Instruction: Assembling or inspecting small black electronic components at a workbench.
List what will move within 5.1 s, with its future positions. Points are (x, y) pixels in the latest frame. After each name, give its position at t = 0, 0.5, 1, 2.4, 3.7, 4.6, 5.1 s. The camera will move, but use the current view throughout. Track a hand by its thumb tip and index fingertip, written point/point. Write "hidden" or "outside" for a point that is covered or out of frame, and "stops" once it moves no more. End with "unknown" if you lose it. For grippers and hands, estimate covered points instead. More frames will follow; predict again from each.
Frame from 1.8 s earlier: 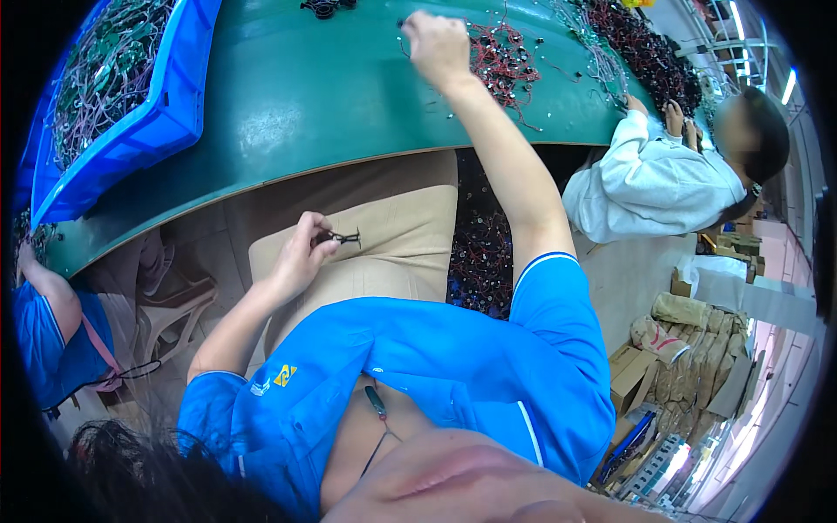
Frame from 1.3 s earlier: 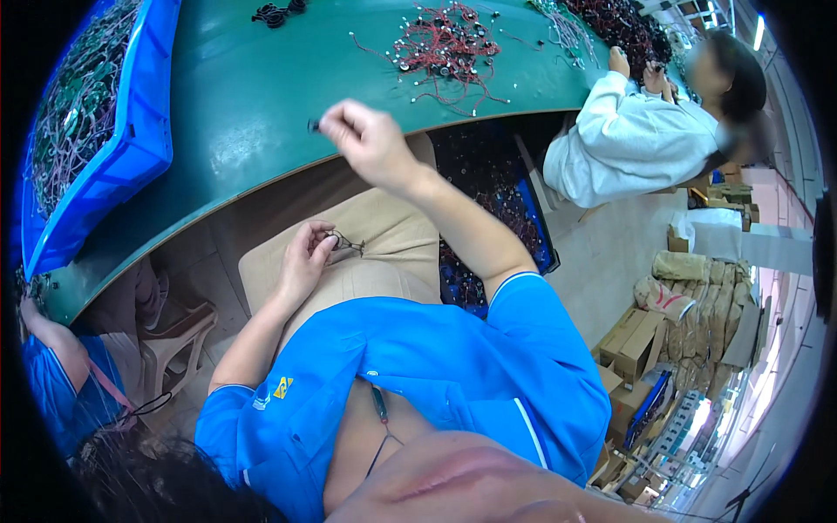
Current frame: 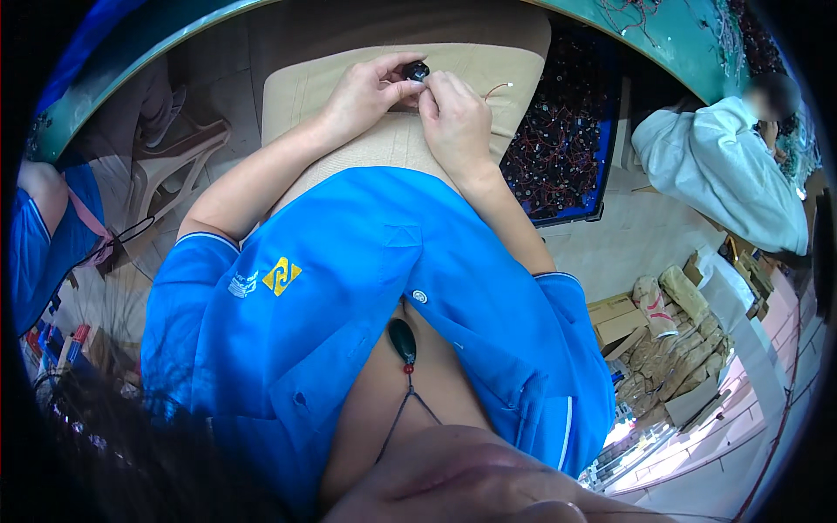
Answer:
black plastic housing with prongs: hidden hidden hidden hidden outside (417, 77) (416, 76)
small round speaker with red wire: hidden hidden hidden hidden outside (425, 87) (423, 82)
right hand: (426, 92)/(426, 88) (421, 94)/(423, 92) (441, 97)/(445, 98) (689, 7)/(697, 13) outside (433, 98)/(436, 96) (431, 101)/(433, 100)

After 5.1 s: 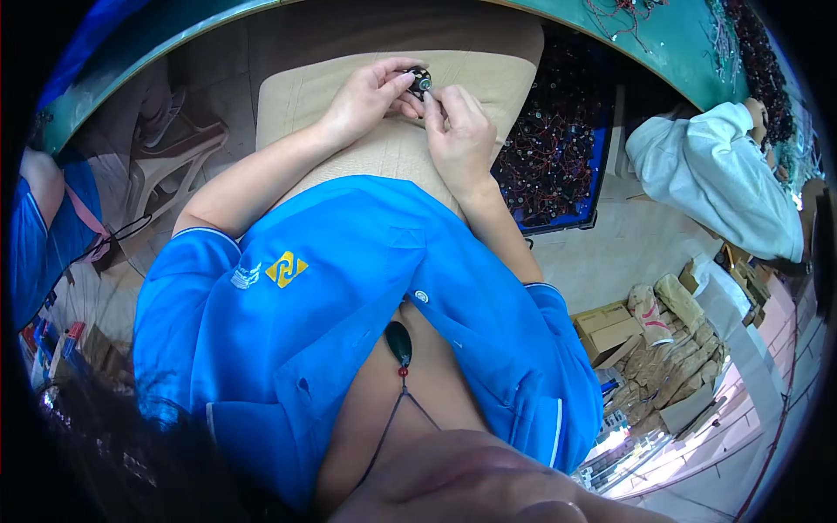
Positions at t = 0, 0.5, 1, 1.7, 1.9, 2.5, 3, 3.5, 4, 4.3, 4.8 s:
black plastic housing with prongs: hidden hidden hidden hidden hidden outside outside outside (399, 20) (403, 48) (405, 58)
small round speaker with red wire: hidden hidden hidden hidden hidden outside outside outside (416, 5) (419, 32) (416, 66)
right hand: (431, 103)/(433, 103) (428, 103)/(428, 102) (432, 97)/(435, 95) (565, 146)/(573, 140) (582, 121)/(588, 115) outside outside unknown

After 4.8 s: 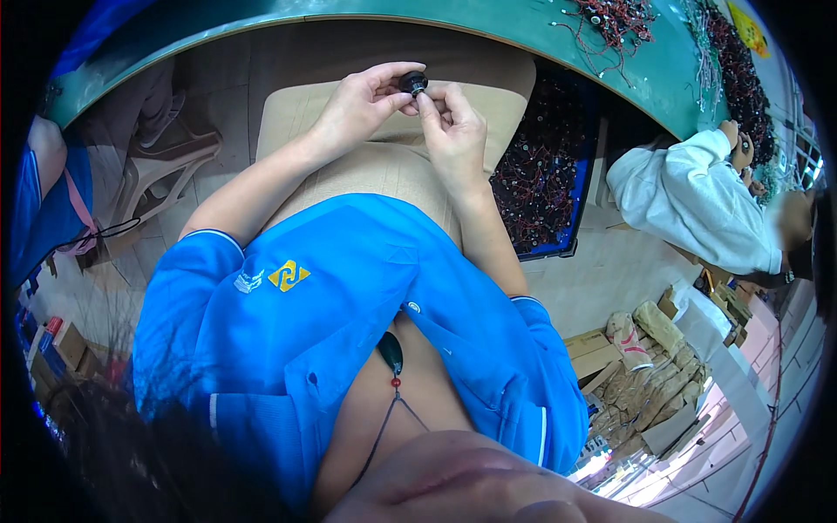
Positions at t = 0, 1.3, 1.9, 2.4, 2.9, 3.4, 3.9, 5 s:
black plastic housing with prongs: (413, 82) (440, 84) hidden hidden hidden hidden hidden hidden
small round speaker with red wire: (418, 92) (441, 97) hidden hidden hidden hidden hidden hidden
black plastic housing with prongs: hidden hidden hidden outside (434, 8) (412, 26) (398, 30) (408, 43)
small round speaker with red wire: hidden hidden hidden hidden (676, 29) (583, 11) (417, 30) (418, 60)
left hand: (410, 98)/(423, 69) (434, 92)/(450, 79) outside outside (405, 25)/(429, 3) (393, 30)/(408, 13) (381, 29)/(397, 13) (391, 55)/(412, 32)
right hand: (423, 104)/(421, 100) (449, 113)/(451, 112) (573, 135)/(576, 131) (626, 50)/(633, 55) (670, 30)/(669, 34) unknown

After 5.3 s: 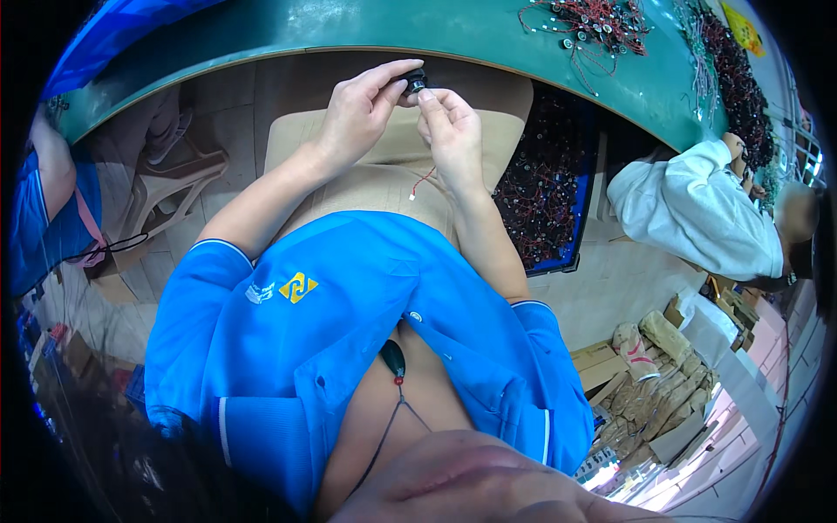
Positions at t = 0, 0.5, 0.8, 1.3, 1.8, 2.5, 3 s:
black plastic housing with prongs: (413, 80) (411, 87) (411, 84) (408, 90) (562, 162) hidden hidden
small round speaker with red wire: (418, 89) (416, 95) (418, 92) (412, 102) (565, 169) hidden hidden
left hand: (399, 88)/(416, 65) (404, 101)/(420, 71) (407, 98)/(422, 72) (407, 98)/(420, 77) (451, 30)/(464, 11) outside (479, 2)/(499, 0)
right hand: (424, 96)/(413, 100) (424, 98)/(414, 107) (418, 100)/(409, 112) (415, 114)/(409, 121) (541, 170)/(544, 168) (517, 195)/(527, 177) (542, 215)/(555, 203)

